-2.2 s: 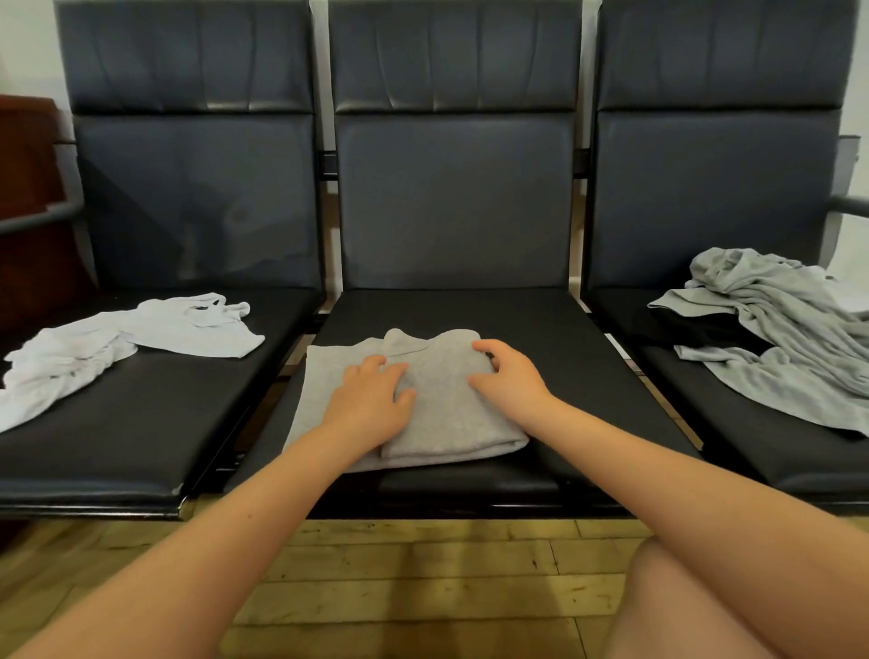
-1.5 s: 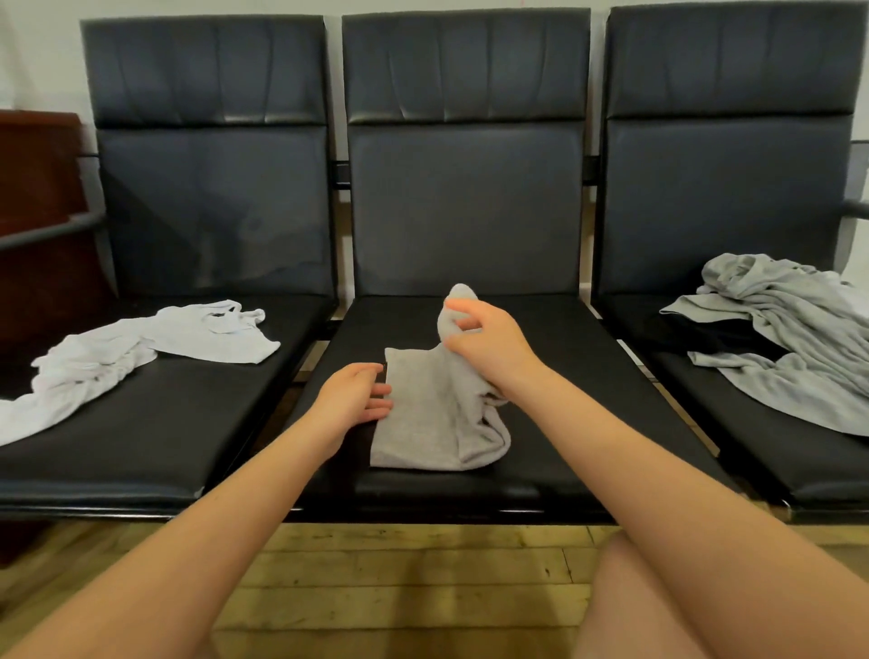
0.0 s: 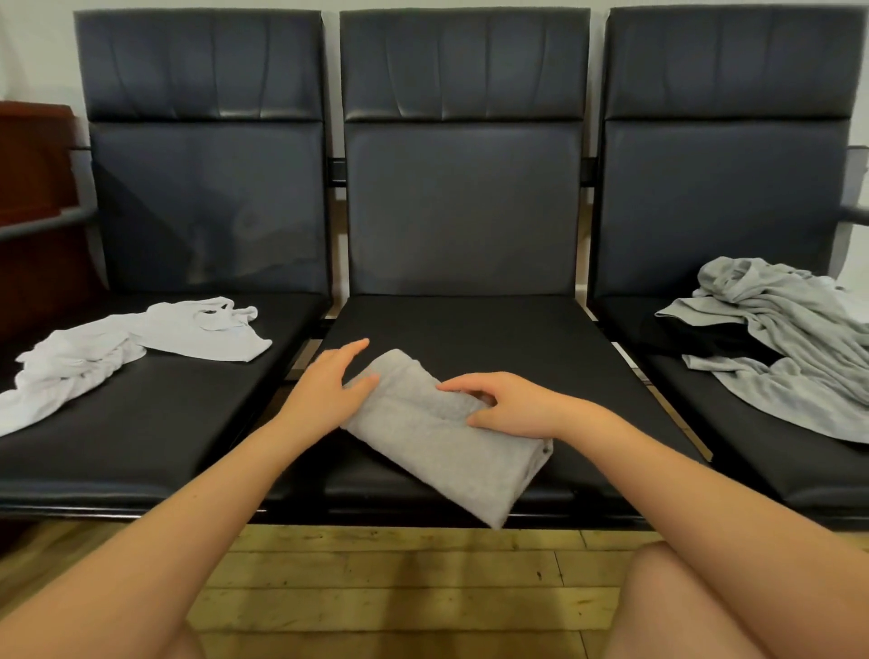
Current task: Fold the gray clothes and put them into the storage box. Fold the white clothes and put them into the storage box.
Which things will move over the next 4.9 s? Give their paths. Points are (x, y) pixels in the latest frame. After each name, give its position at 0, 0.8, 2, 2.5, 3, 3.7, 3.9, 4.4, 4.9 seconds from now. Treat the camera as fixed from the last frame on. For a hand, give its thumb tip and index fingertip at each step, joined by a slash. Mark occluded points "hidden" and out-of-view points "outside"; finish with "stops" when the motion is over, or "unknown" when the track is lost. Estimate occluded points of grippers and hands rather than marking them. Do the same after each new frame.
gray garment: (445, 438) (480, 418) outside outside outside hidden hidden hidden hidden
white tank top: (129, 336) (129, 336) (129, 336) (129, 336) (129, 336) (116, 333) (135, 331) (235, 316) (424, 388)
left hand: (374, 374)/(367, 337) (423, 404)/(394, 350) outside unknown
right hand: (465, 416)/(433, 385) (522, 399)/(539, 379) outside outside outside (198, 315)/(213, 305) (201, 335)/(212, 320) (332, 251)/(323, 246) (545, 361)/(534, 353)

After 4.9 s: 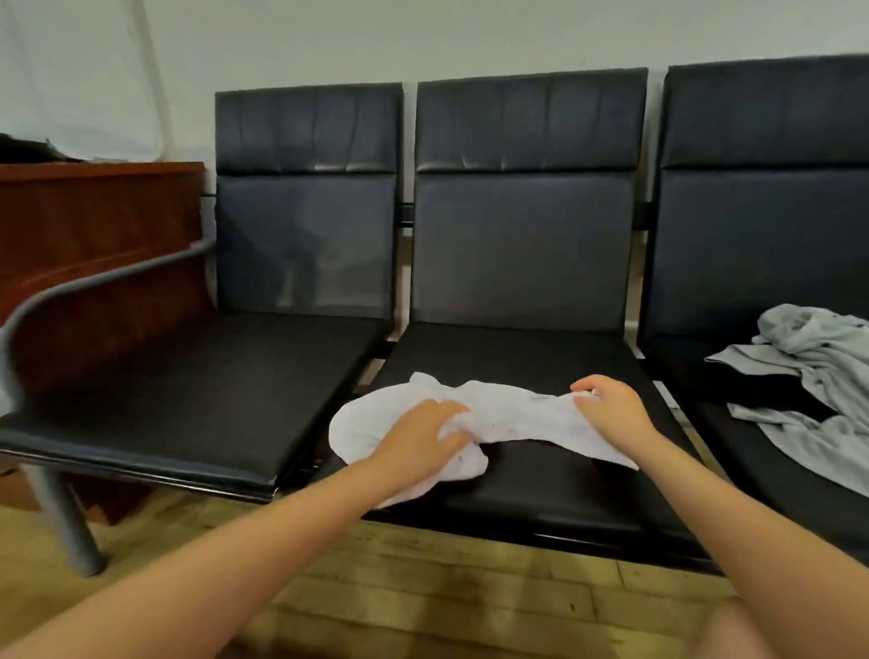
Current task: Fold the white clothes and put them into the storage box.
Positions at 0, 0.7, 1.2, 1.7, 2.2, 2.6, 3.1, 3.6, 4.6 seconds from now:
white tank top: (468, 414) (474, 444) (452, 431) (453, 456) (464, 446) (456, 455) (461, 464) (458, 441) (450, 457)
left hand: (471, 428)/(483, 430) (503, 387)/(504, 377) (442, 335)/(449, 333) (463, 372)/(461, 372) (484, 356)/(495, 347) (474, 373)/(484, 368) (486, 410)/(490, 406) (450, 362)/(458, 348) (453, 387)/(463, 389)
right hand: (581, 400)/(572, 391) (605, 434)/(601, 400) (572, 410)/(565, 403) (576, 455)/(579, 446) (605, 407)/(604, 407) (590, 394)/(587, 394) (586, 449)/(589, 422) (611, 397)/(601, 379) (556, 425)/(546, 411)

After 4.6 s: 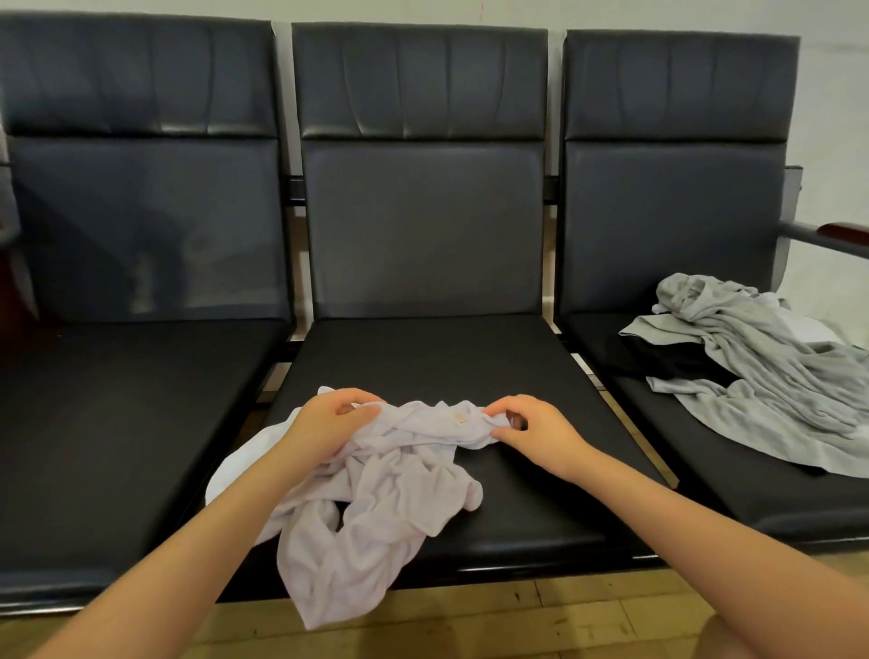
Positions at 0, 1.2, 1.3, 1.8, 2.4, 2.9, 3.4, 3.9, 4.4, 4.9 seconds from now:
white tank top: (377, 482) (452, 229) (463, 288) (449, 418) (443, 450) (455, 468) (453, 471) (449, 432) (439, 433) (442, 438)
left hand: (373, 401)/(385, 402) outside outside (371, 267)/(374, 253) (369, 332)/(372, 345) (375, 427)/(357, 406) (354, 428)/(369, 414) (274, 357)/(271, 337) (296, 392)/(290, 379) (335, 449)/(329, 423)
right hand: (492, 427)/(481, 413) outside outside (522, 275)/(523, 280) (500, 330)/(501, 320) (553, 410)/(580, 395) (545, 390)/(541, 392) (578, 357)/(582, 343) (537, 392)/(556, 360) (532, 441)/(518, 428)

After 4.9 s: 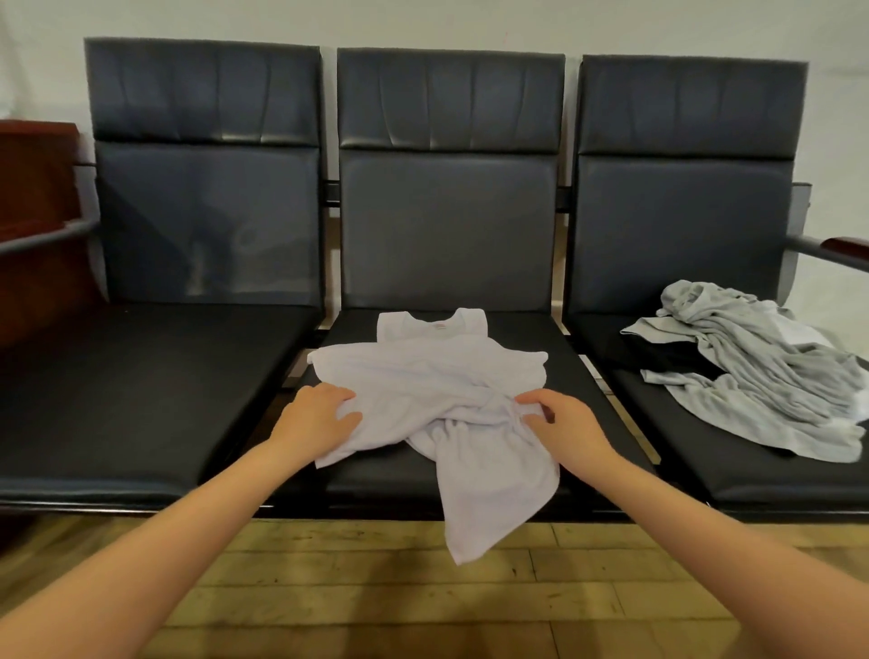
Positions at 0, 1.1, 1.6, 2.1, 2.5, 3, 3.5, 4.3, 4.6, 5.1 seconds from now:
white tank top: (448, 405) (453, 368) (439, 416) (457, 471) (438, 440) (439, 459) (438, 441) (428, 413) (431, 400) (444, 443)
left hand: (357, 408)/(353, 389) (330, 333)/(325, 304) (342, 386)/(356, 367) (329, 432)/(344, 418) (341, 418)/(327, 397) (337, 368)/(342, 363) (331, 349)/(340, 336) (391, 295)/(391, 291) (387, 241)/(389, 235) (380, 406)/(389, 396)
right hand: (526, 411)/(515, 400) (567, 324)/(562, 308) (549, 391)/(531, 388) (581, 422)/(560, 412) (531, 414)/(545, 402) (528, 375)/(537, 370) (526, 356)/(525, 344) (462, 293)/(464, 298) (470, 240)/(470, 239) (472, 410)/(478, 412)

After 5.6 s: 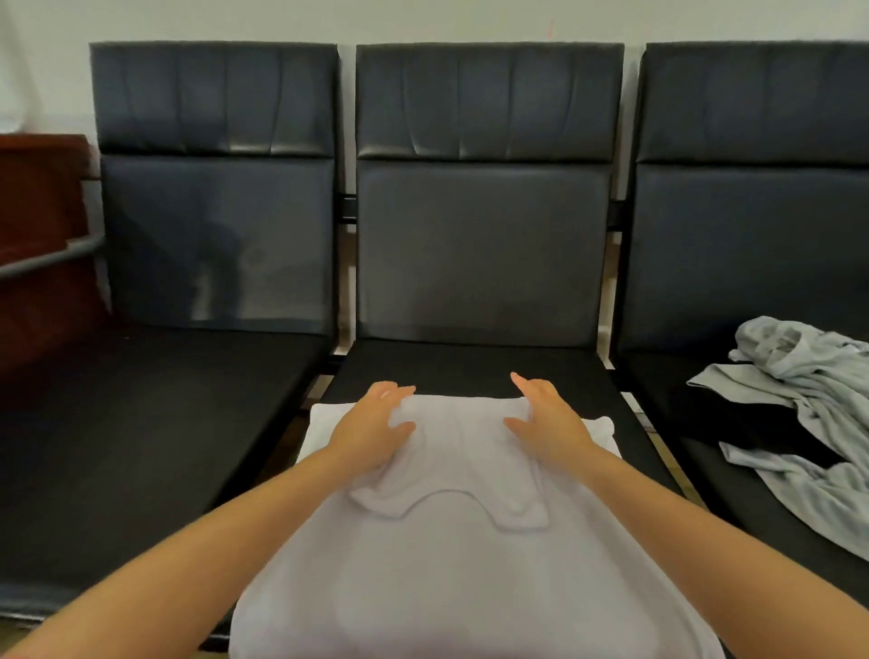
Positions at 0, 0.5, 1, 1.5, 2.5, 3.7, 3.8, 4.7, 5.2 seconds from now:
white tank top: (464, 543) (459, 515) (456, 492) (441, 488) (444, 520) (476, 556) (470, 566) (469, 489) (477, 440)
left hand: (415, 420)/(413, 384) (408, 382)/(411, 372) (405, 373)/(395, 356) (391, 528)/(404, 527) outside/(407, 613) (316, 568)/(347, 563) (301, 549)/(329, 541) (320, 433)/(335, 431) (354, 353)/(364, 350)
right hand: (505, 418)/(513, 375) (506, 380)/(501, 383) (498, 362)/(507, 339) (439, 531)/(432, 518) (442, 624)/(443, 614) (618, 561)/(591, 554) (643, 545)/(615, 531) (622, 441)/(606, 432) (605, 372)/(598, 364)

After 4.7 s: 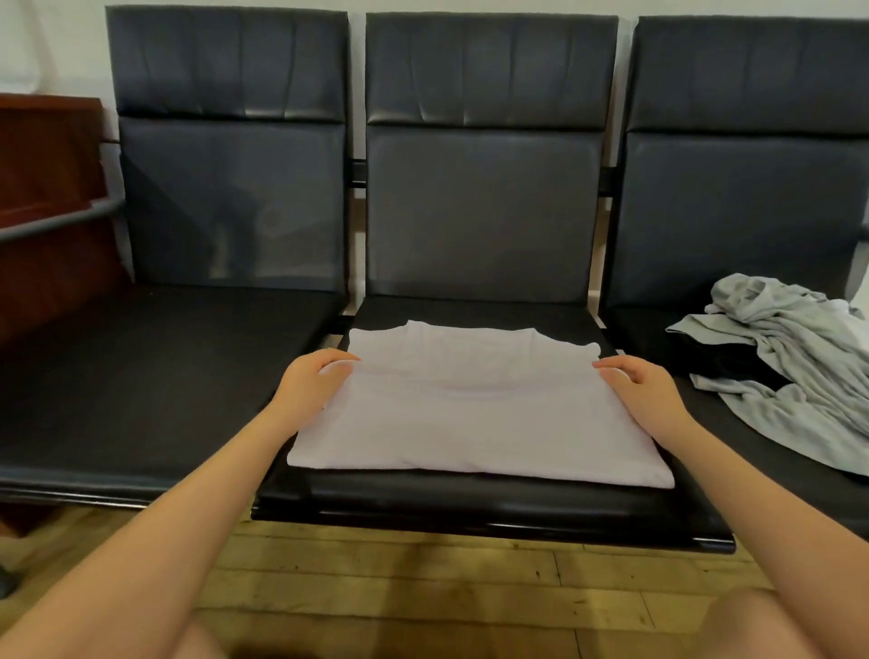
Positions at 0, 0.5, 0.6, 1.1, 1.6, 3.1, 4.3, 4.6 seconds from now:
white tank top: (475, 408) (480, 376) (477, 379) (480, 386) (477, 378) (432, 395) stops
left hand: (347, 359)/(360, 358) (370, 299)/(378, 298) (369, 301)/(377, 297) (370, 321)/(378, 305) (439, 387)/(438, 369) (424, 364)/(420, 344) (442, 383)/(435, 361) (408, 380)/(417, 360)
right hand: (605, 365)/(592, 360) (592, 315)/(586, 310) (586, 322)/(582, 316) (599, 332)/(612, 320) (578, 381)/(585, 360) (501, 364)/(494, 365) (493, 376)/(498, 357) (475, 389)/(492, 360)

